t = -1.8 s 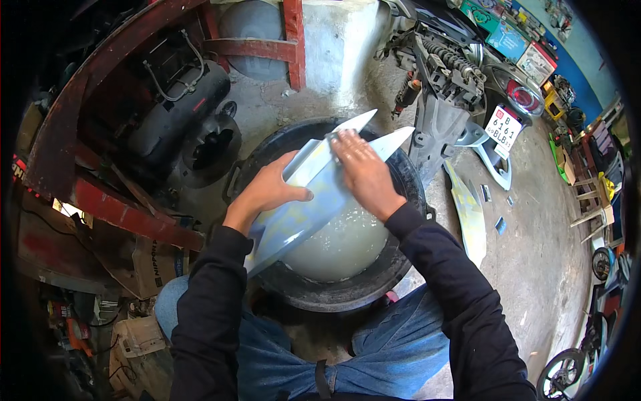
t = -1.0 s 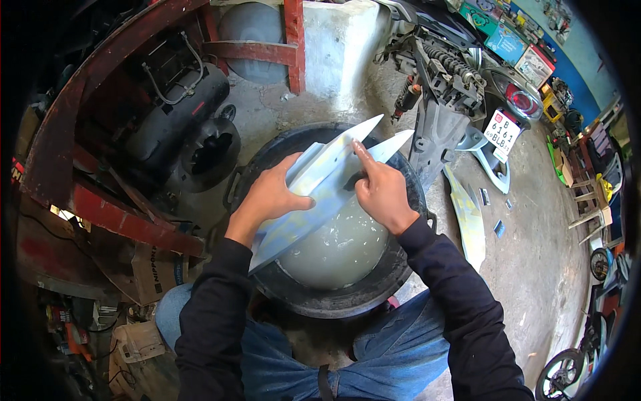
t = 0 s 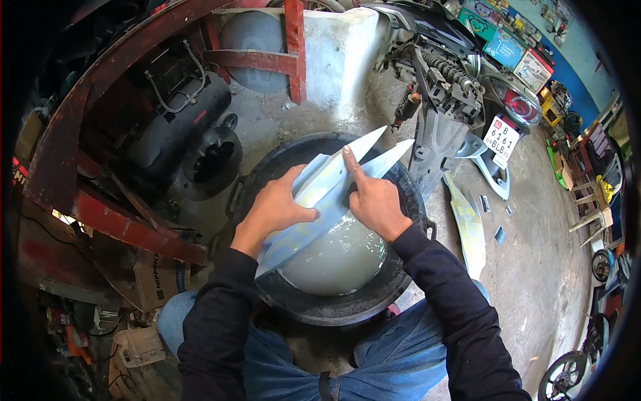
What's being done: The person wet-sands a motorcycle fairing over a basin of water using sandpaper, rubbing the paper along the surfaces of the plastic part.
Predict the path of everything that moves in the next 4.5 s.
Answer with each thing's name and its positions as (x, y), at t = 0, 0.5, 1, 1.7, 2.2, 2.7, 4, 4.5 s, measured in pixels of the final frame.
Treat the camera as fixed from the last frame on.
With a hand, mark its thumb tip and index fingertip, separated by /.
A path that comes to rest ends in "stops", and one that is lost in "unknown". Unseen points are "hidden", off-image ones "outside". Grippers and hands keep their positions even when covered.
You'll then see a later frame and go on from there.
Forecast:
small folded gray sandpaper: (354, 188) hidden hidden hidden hidden (352, 165) (350, 167) (347, 172)
left hand: (313, 212)/(305, 165) (315, 212)/(307, 165) (318, 213)/(308, 167) (316, 212)/(308, 164) (319, 212)/(310, 165) (327, 212)/(314, 169) stops
right hand: (360, 189)/(345, 144) (339, 215)/(315, 177) (373, 177)/(359, 135) (352, 202)/(333, 160) (363, 189)/(348, 152) (353, 193)/(341, 175) (348, 197)/(336, 174) (345, 201)/(332, 179)

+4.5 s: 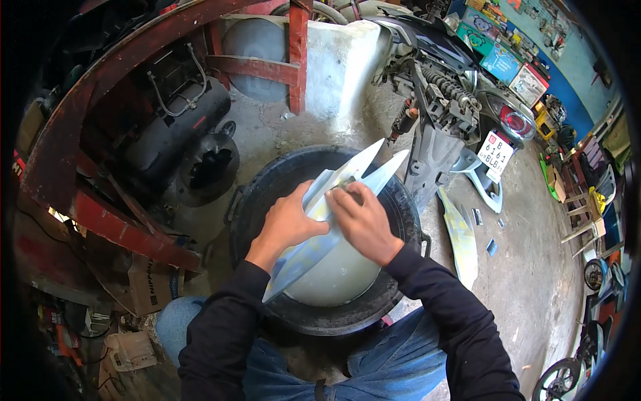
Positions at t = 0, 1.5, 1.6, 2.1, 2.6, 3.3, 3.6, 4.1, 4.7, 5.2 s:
small folded gray sandpaper: (346, 184) (364, 165) (356, 174) (348, 179) (345, 184) (354, 174) (345, 186) (344, 184) (365, 159) (363, 162)
right hand: (343, 212)/(330, 191) (356, 191)/(347, 169) (354, 197)/(343, 176) (348, 205)/(337, 182) (346, 207)/(335, 186) (351, 203)/(340, 182) (346, 211)/(335, 192) (344, 212)/(333, 194) (364, 189)/(353, 167) (361, 193)/(350, 170)

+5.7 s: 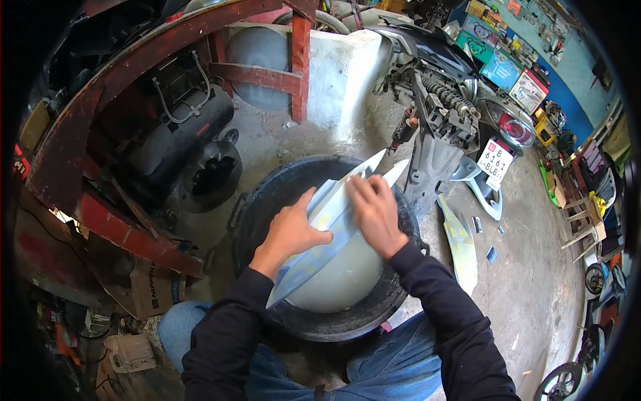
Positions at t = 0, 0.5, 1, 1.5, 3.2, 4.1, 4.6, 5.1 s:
pale blue two-pronged motorcycle fairing: (330, 223) (331, 223) (329, 222) (328, 222) (328, 224) (318, 233) (318, 224) (352, 227)
small folded gray sandpaper: (361, 176) (366, 173) (370, 165) (360, 176) (363, 169) (334, 203) (352, 216) (384, 257)
left hand: (326, 237)/(310, 190) (326, 236)/(308, 188) (324, 235)/(306, 188) (323, 236)/(306, 188) (325, 235)/(307, 188) (318, 249)/(299, 197) (311, 240)/(286, 204) (342, 248)/(324, 207)
right hand: (359, 203)/(349, 179) (360, 203)/(352, 178) (366, 187)/(360, 166) (358, 196)/(353, 173) (361, 193)/(352, 173) (333, 232)/(320, 213) (358, 218)/(352, 210) (385, 252)/(381, 249)

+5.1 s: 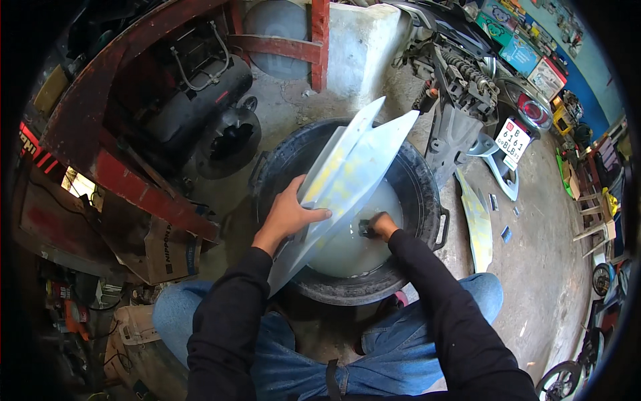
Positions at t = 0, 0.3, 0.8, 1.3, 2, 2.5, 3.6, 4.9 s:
pale blue two-pronged motorcycle fairing: (337, 192) (297, 196) (304, 204) (305, 204) (313, 212) stops
small folded gray sandpaper: (367, 229) (335, 212) (298, 175) (309, 169) (317, 156) (313, 165) (323, 156) (328, 151)
left hand: (328, 213)/(307, 176) (294, 211)/(269, 174) (304, 211)/(279, 171) (303, 216)/(277, 179) (307, 229)/(285, 190) stops
right hand: (367, 224)/(363, 221) (340, 210)/(334, 207) (312, 199)/(293, 182) (318, 198)/(303, 179) (325, 183)/(311, 161) (323, 191)/(304, 170) (329, 182)/(317, 159) (339, 176)/(319, 154)

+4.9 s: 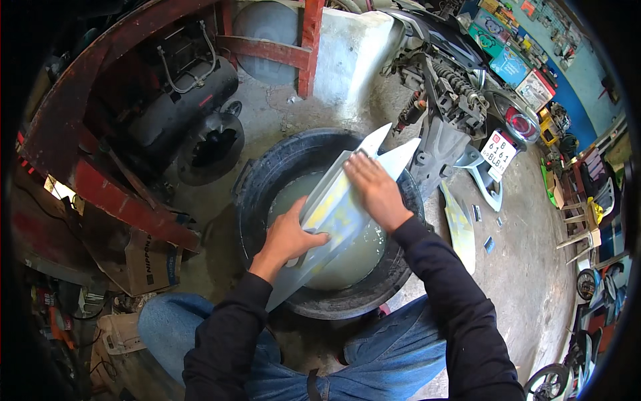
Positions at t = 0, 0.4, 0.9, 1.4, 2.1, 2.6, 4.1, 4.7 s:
small folded gray sandpaper: (355, 156) (340, 183) (341, 182) (345, 176) (348, 171) (334, 192) (353, 173) (320, 209)
right hand: (363, 184)/(345, 159) (347, 212)/(327, 192) (347, 210)/(331, 191) (346, 205)/(335, 184) (347, 199)/(338, 177) (344, 214)/(329, 191) (351, 203)/(344, 181) (325, 242)/(311, 223)

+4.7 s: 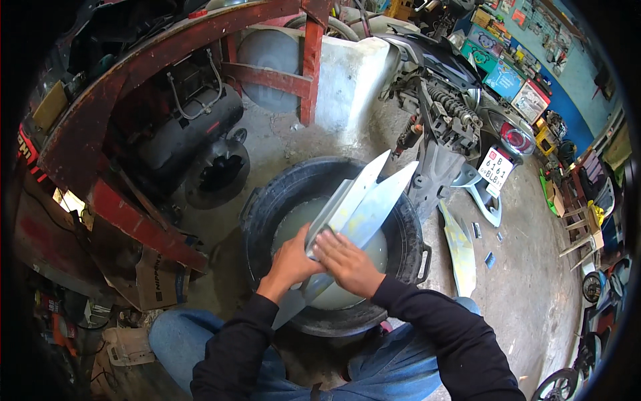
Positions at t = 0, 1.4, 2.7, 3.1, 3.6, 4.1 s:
small folded gray sandpaper: (325, 232) (334, 227) (343, 192) (351, 191) (360, 180) (353, 191)
left hand: (331, 262)/(312, 220) (333, 260)/(310, 217) (334, 251)/(316, 215) (343, 242)/(317, 213) (345, 248)/(319, 211) (339, 255)/(314, 218)
right hand: (330, 262)/(317, 245) (340, 249)/(327, 233) (345, 224)/(330, 204) (356, 226)/(336, 205) (362, 207)/(347, 188) (358, 220)/(342, 201)

